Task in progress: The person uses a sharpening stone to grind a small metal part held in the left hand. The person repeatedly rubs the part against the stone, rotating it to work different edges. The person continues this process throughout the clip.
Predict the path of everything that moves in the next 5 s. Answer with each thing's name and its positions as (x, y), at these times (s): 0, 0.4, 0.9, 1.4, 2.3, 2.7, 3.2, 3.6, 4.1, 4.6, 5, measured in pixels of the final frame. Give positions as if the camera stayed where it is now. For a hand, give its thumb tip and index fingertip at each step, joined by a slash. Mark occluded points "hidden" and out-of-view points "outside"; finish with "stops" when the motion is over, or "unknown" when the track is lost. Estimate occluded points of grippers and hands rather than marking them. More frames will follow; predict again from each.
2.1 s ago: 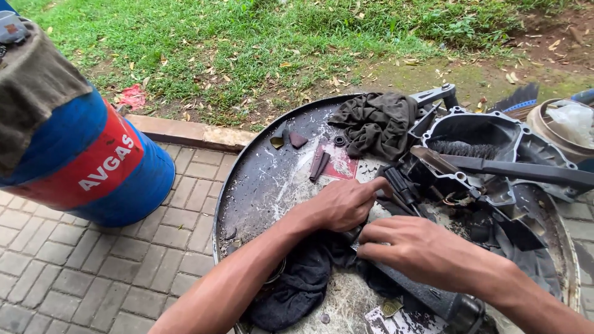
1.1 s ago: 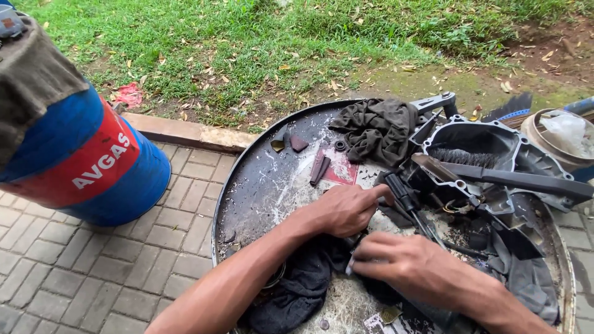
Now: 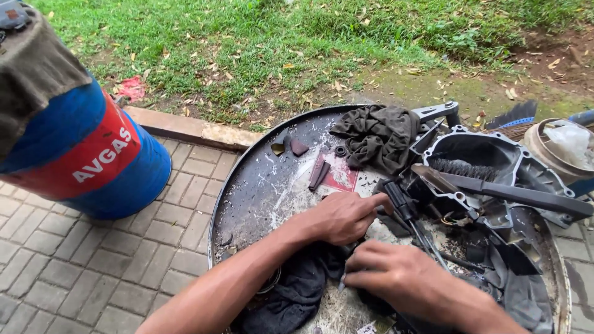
dark flat metal bar with round ends: (403, 299) (401, 295) (408, 310) (400, 293) (404, 297) (405, 293) (398, 302) (405, 297) (401, 303) (401, 292) (400, 301)
small gray piece of sandpaper: (344, 278) (354, 258) (350, 274) (362, 250) (359, 269) (367, 253) (365, 288) (366, 262) (364, 281) (369, 251) (358, 278)
right hand: (359, 280)/(348, 283) (381, 260)/(357, 257) (363, 275)/(354, 277) (382, 255)/(366, 251) (374, 276)/(362, 272) (389, 247)/(372, 253) (379, 284)/(368, 294) (387, 266)/(368, 270) (376, 283)/(365, 284) (382, 256)/(371, 254) (372, 281)/(361, 282)

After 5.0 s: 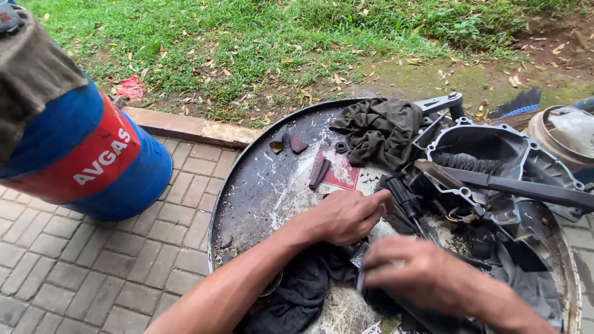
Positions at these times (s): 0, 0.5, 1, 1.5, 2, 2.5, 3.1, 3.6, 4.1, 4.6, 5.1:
small gray piece of sandpaper: (361, 278) (368, 249) (355, 287) (357, 258) (358, 254) (348, 270) (382, 234) (372, 259) (364, 260) (364, 254) (367, 248)
left hand: (385, 211)/(387, 211) (385, 211)/(386, 210) (384, 211)/(387, 210) (376, 211)/(387, 208) (377, 211)/(388, 208) (376, 210)/(388, 205) (377, 210)/(387, 207) (375, 206)/(386, 207) (369, 212)/(385, 205) (370, 212)/(385, 205) (374, 211)/(387, 206)
right hand: (375, 281)/(364, 283) (385, 252)/(370, 252) (372, 288)/(359, 291) (379, 260)/(364, 261) (378, 257)/(362, 255) (362, 278)/(352, 274) (395, 237)/(385, 231) (384, 271)/(376, 267) (377, 271)/(371, 266) (375, 265)/(366, 256) (392, 254)/(370, 248)

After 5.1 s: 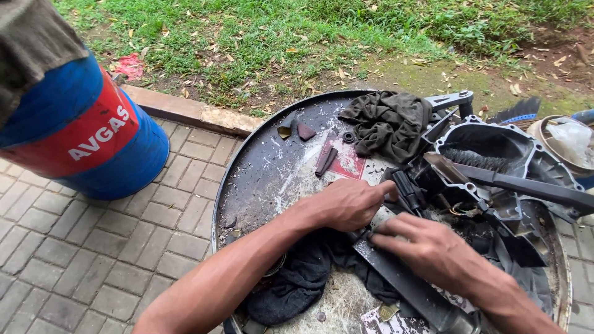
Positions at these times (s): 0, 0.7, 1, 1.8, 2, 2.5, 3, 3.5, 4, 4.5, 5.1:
dark flat metal bar with round ends: (407, 282) (407, 286) (406, 284) (409, 286) (409, 295) (403, 283) (400, 280) (399, 279) (396, 274) (400, 276) (403, 278)
small gray piece of sandpaper: (369, 237) (362, 242) (360, 242) (368, 239) (359, 258) (403, 248) (376, 246) (369, 246) (374, 224) (377, 235) (389, 232)
left hand: (379, 201)/(391, 198) (383, 196)/(393, 197) (387, 196)/(392, 198) (385, 199)/(392, 197) (382, 196)/(395, 197) (379, 198)/(392, 198) (376, 203)/(387, 199) (381, 205)/(389, 200) (385, 200)/(388, 195) (360, 223)/(346, 215) (351, 241)/(353, 217)
right hand: (394, 243)/(372, 237) (386, 246)/(364, 246) (385, 247)/(362, 244) (398, 238)/(374, 241) (373, 260)/(362, 264) (415, 253)/(401, 251) (388, 254)/(389, 252) (386, 249)/(372, 251) (392, 231)/(376, 231) (390, 238)/(375, 237) (379, 246)/(375, 231)

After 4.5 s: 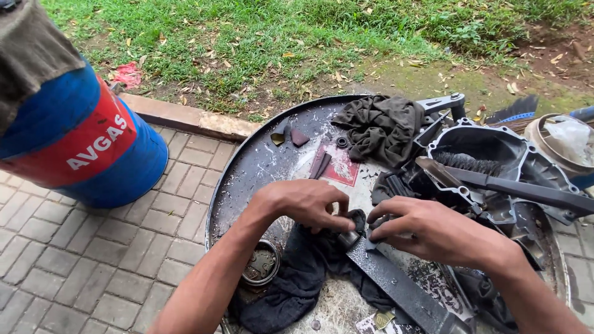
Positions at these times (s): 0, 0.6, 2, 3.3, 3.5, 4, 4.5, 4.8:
left hand: (354, 230)/(341, 222) (345, 249)/(347, 223) (334, 257)/(347, 233) stops
right hand: (385, 244)/(371, 243) (374, 253)/(369, 238) (367, 237)/(372, 249) (363, 236)/(369, 249) stops

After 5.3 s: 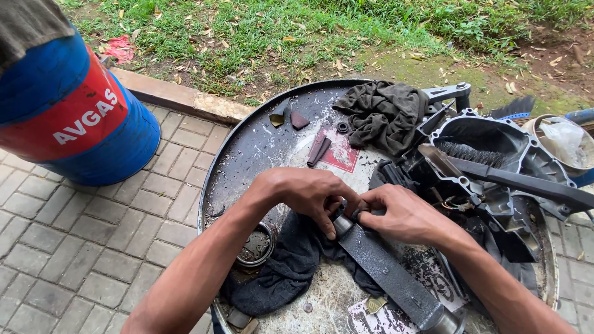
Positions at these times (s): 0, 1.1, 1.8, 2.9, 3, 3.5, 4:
small gray piece of sandpaper: (368, 220) (381, 227) (379, 226) (350, 260) (368, 236) (344, 253) (373, 220)
left hand: (333, 242)/(348, 219) (334, 241)/(347, 218) (339, 237)/(344, 222) (334, 236)/(344, 224) (339, 234)/(345, 223) stops
right hand: (355, 218)/(374, 227) (364, 228)/(375, 231) (366, 231)/(363, 209) (352, 287)/(344, 261) (363, 265)/(354, 240) (348, 267)/(346, 255) (385, 230)/(373, 219)

